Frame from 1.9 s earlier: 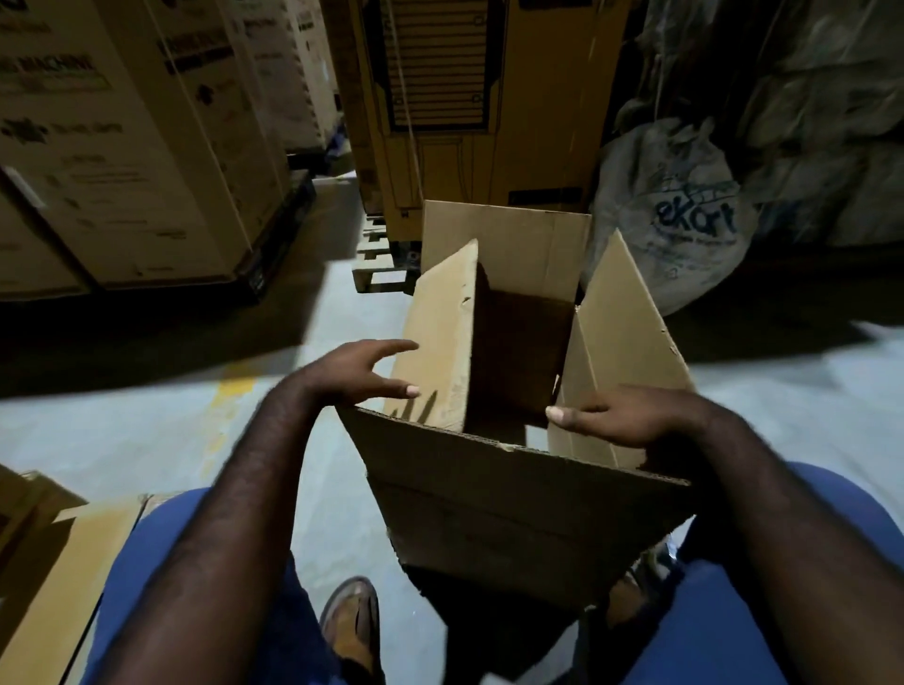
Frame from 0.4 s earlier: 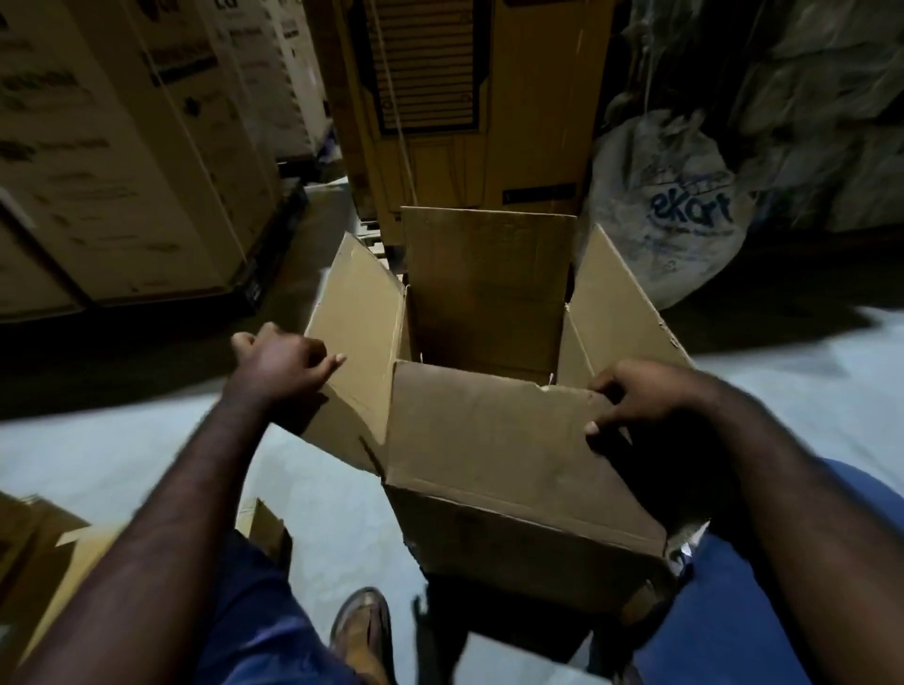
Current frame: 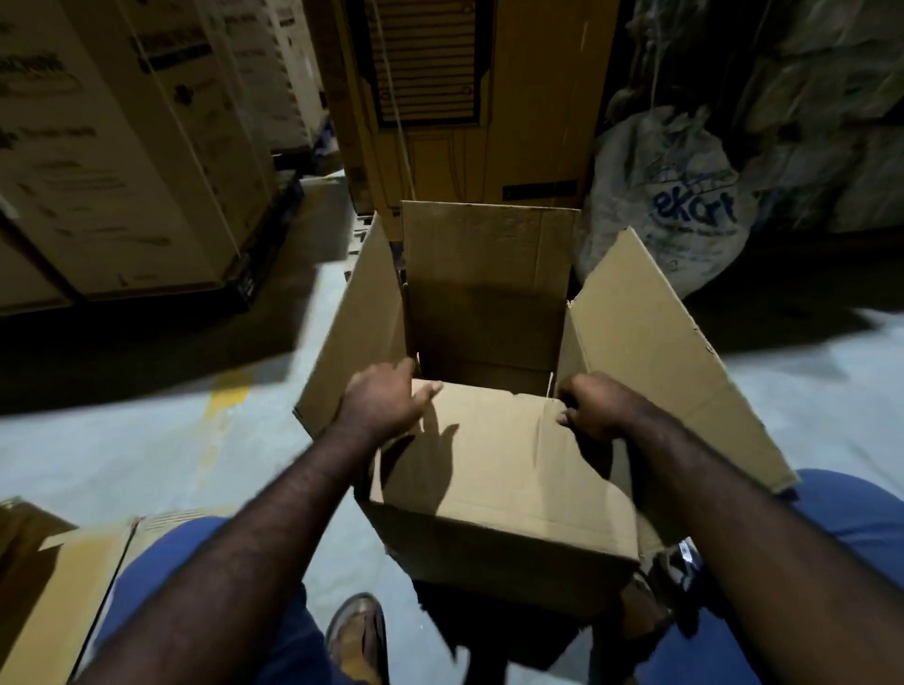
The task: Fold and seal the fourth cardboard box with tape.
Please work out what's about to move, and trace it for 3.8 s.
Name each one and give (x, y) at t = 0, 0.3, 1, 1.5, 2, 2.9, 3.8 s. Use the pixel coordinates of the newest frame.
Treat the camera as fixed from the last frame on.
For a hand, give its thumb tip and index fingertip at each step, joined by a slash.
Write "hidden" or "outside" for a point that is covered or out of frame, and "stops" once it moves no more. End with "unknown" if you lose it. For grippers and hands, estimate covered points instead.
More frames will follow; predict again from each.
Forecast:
brown cardboard box: (508, 417) (517, 417) (507, 425) (499, 418) (496, 419) (481, 428) (478, 442)
left hand: (436, 381)/(409, 372) (452, 423)/(435, 395) (428, 335)/(407, 304) (392, 356)/(356, 310) (427, 381)/(400, 381) (442, 457)/(397, 403) (412, 468)/(389, 461)
right hand: (558, 417)/(562, 409) (539, 380)/(534, 353) (525, 264)/(529, 246) (544, 368)/(550, 359) (547, 376)/(571, 343) (532, 447)/(604, 407) (518, 382)/(534, 356)

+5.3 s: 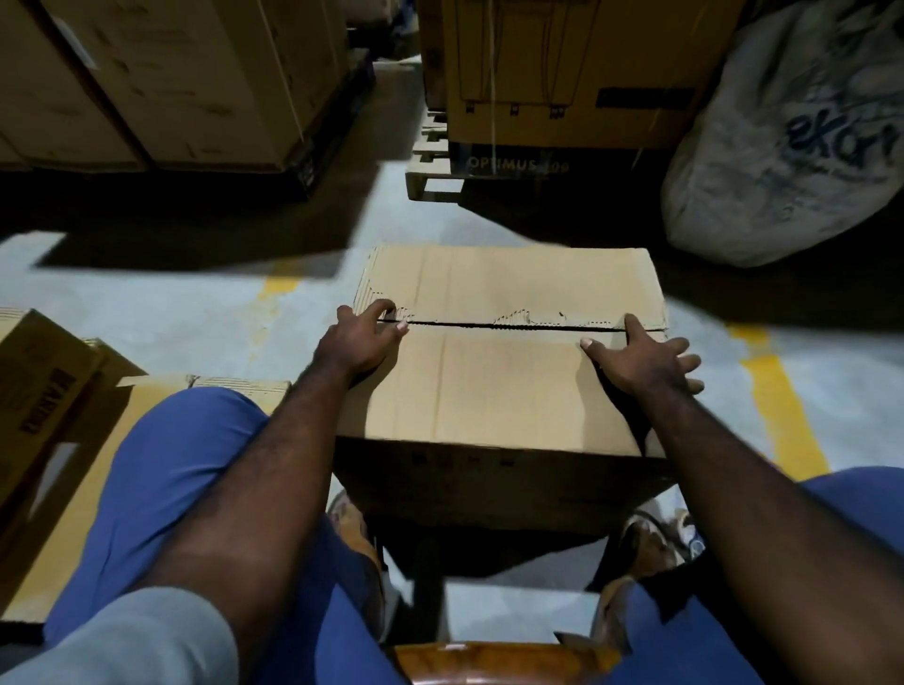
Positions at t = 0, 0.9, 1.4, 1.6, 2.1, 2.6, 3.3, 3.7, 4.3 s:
brown cardboard box: (506, 370) (490, 361) (479, 368) stops
roll of brown packing tape: hidden hidden hidden hidden (718, 505) (723, 506) (876, 392) (501, 378) (442, 354)
blue-handled scissors: (714, 524) (714, 524) (714, 524) (715, 523) (718, 520) (730, 527) (872, 362) (593, 395) (512, 407)
left hand: (405, 325)/(393, 314) (440, 323)/(410, 310) (783, 422)/(806, 370) (805, 510)/(810, 477) (707, 529)/(700, 525) (706, 528)/(698, 529) (772, 378)/(761, 378) (490, 366)/(478, 370) (441, 340)/(428, 352)
right hand: (585, 339)/(628, 328) (594, 348)/(630, 320) (775, 357)/(750, 326) (826, 444)/(816, 422) (714, 521)/(720, 527) (724, 519)/(733, 536) (834, 350)/(854, 374) (568, 391)/(584, 388) (477, 386)/(465, 312)

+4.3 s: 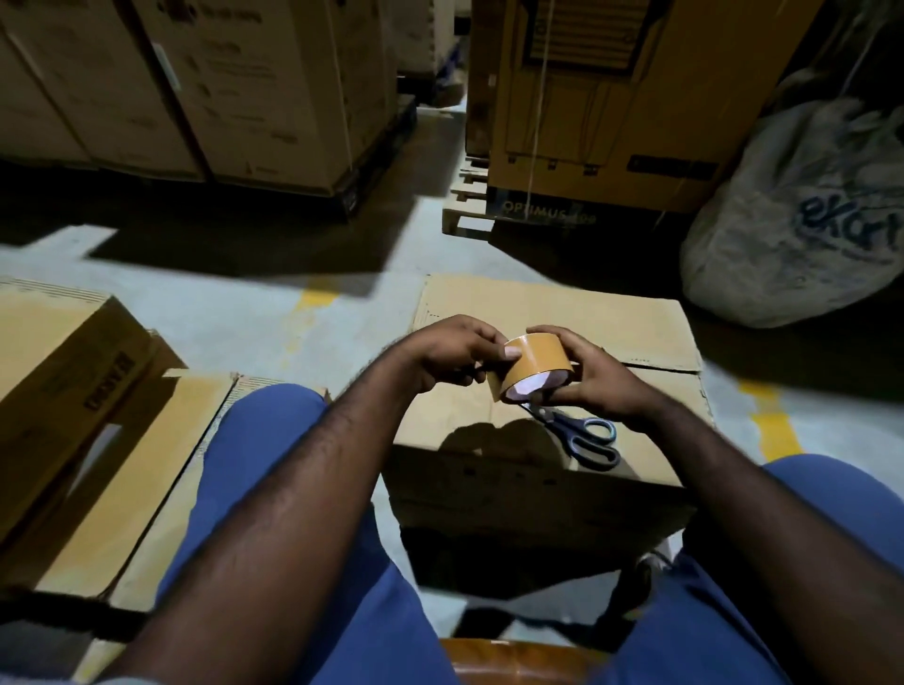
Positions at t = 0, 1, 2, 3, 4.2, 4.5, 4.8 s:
roll of brown packing tape: (533, 366) (529, 355) (523, 298) (497, 334) stops
left hand: (515, 357)/(504, 366) (491, 350)/(489, 360) (444, 281)/(447, 292) (384, 319)/(386, 328) (404, 322)/(403, 316) (444, 362)/(432, 328) (452, 368)/(444, 333)
right hand: (537, 402)/(530, 336) (535, 377)/(542, 350) (539, 321)/(540, 277) (523, 348)/(519, 319) (520, 351)/(518, 311) (518, 354)/(522, 315) (514, 354)/(517, 334)

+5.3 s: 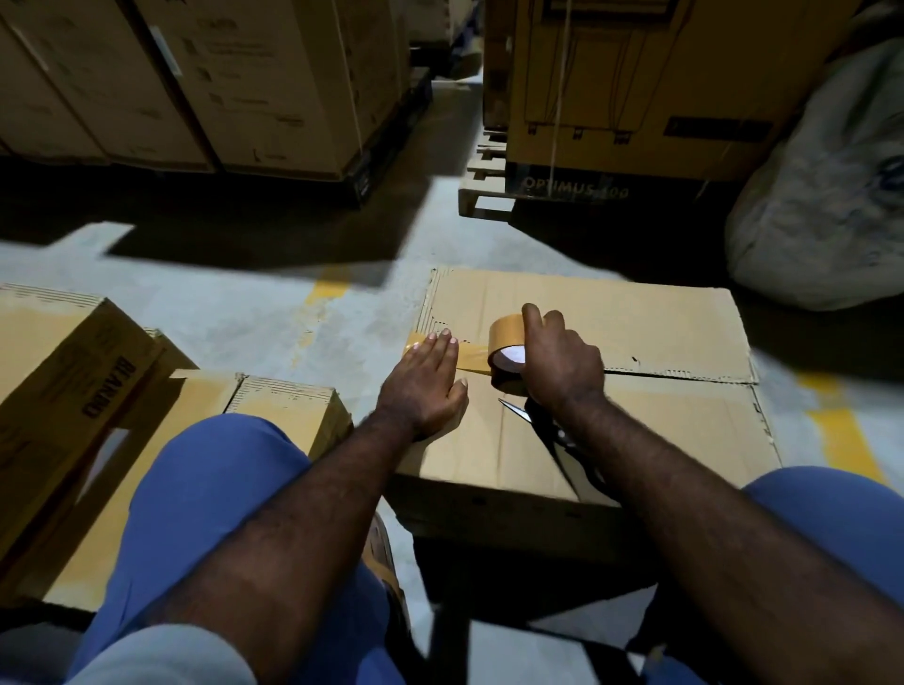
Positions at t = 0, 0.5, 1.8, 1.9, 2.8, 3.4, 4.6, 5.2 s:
roll of brown packing tape: (513, 345) (532, 342) (571, 352) (573, 348) (622, 350) (613, 348) (705, 354) (720, 357)
left hand: (462, 377)/(450, 335) (478, 379)/(467, 337) (514, 392)/(498, 346) (518, 389)/(502, 344) (560, 396)/(538, 346) (599, 396)/(577, 346) (632, 403)/(601, 347) (677, 403)/(638, 348)
right hand: (503, 371)/(534, 323) (549, 355)/(554, 297) (595, 360)/(594, 300) (601, 359)/(596, 299) (650, 366)/(660, 310) (633, 369)/(631, 365) (734, 377)/(742, 352) (743, 374)/(754, 365)

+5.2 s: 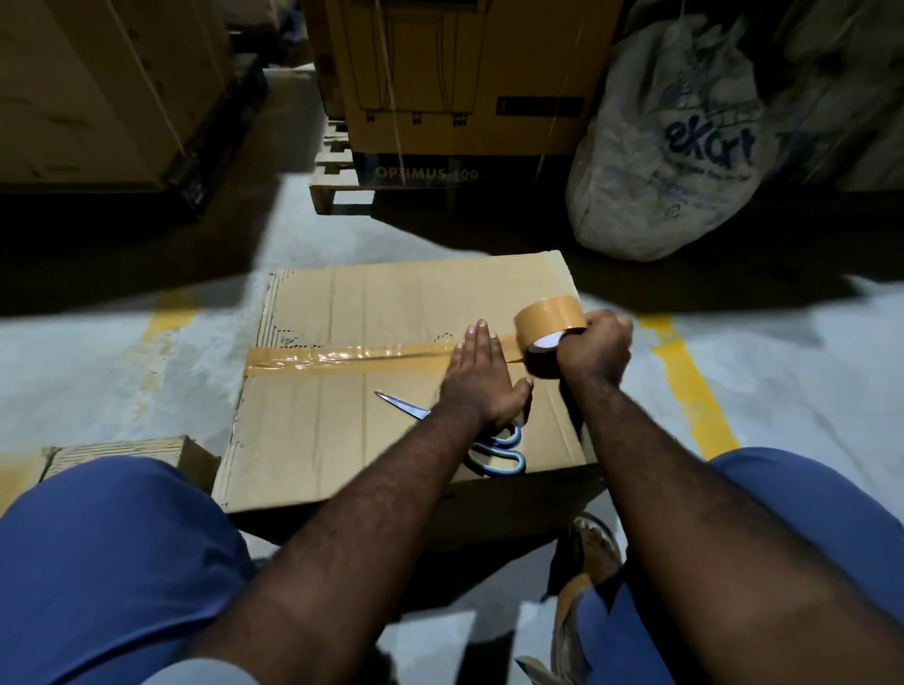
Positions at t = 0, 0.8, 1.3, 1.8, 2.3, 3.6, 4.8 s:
roll of brown packing tape: (549, 326) (585, 319) (624, 320) (630, 332) (630, 339) (646, 360) (648, 349)
blue-handled scissors: (459, 431) (459, 431) (459, 431) (459, 431) (459, 431) (452, 429) (597, 329)
left hand: (528, 375)/(487, 328) (566, 375)/(527, 328) (602, 375)/(563, 323) (614, 377)/(577, 328) (607, 370)/(572, 326) (451, 437)/(441, 410) (610, 371)/(608, 344)
right hand: (578, 336)/(586, 325) (600, 333)/(603, 331) (613, 341)/(633, 337) (627, 352)/(631, 338) (649, 357)/(670, 347) (483, 465)/(486, 445) (670, 350)/(671, 337)

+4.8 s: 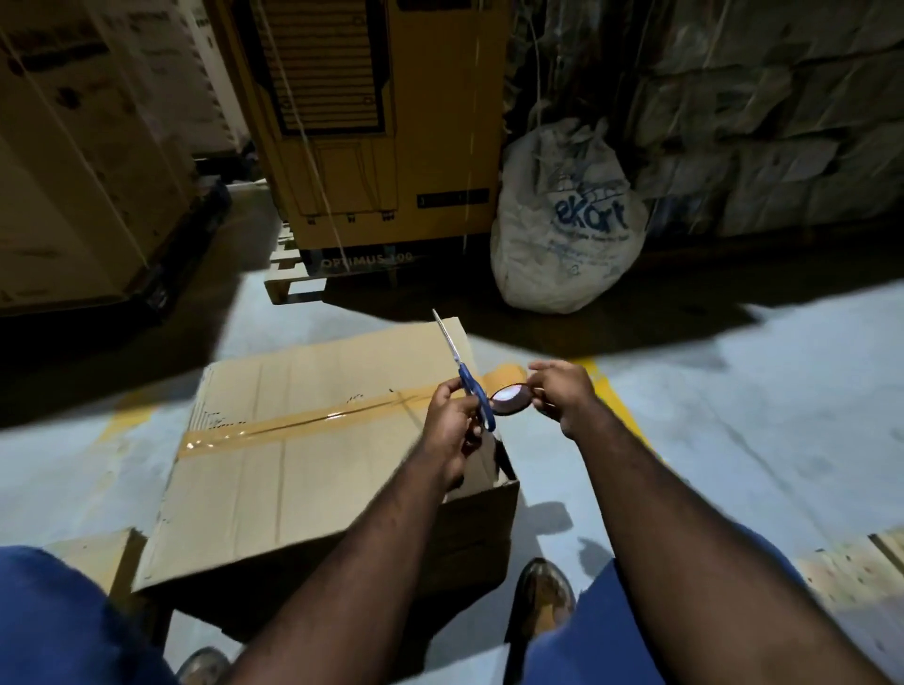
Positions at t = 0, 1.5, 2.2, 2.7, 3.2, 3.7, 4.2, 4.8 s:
roll of brown packing tape: (506, 390) (519, 384) (516, 391) (523, 388) stops
blue-handled scissors: (468, 379) (516, 420) (441, 341) (455, 336) (536, 423) (534, 418) (524, 401) (526, 403)
left hand: (475, 411)/(474, 390) (529, 417)/(518, 437) (456, 336)/(456, 357) (472, 339)/(466, 350) (557, 419)/(542, 453) (551, 408)/(543, 436) (534, 399)/(531, 416) (538, 402)/(539, 422)
right hand: (530, 388)/(526, 378) (530, 397)/(532, 374) (519, 404)/(521, 392) (534, 396)/(534, 387) stops

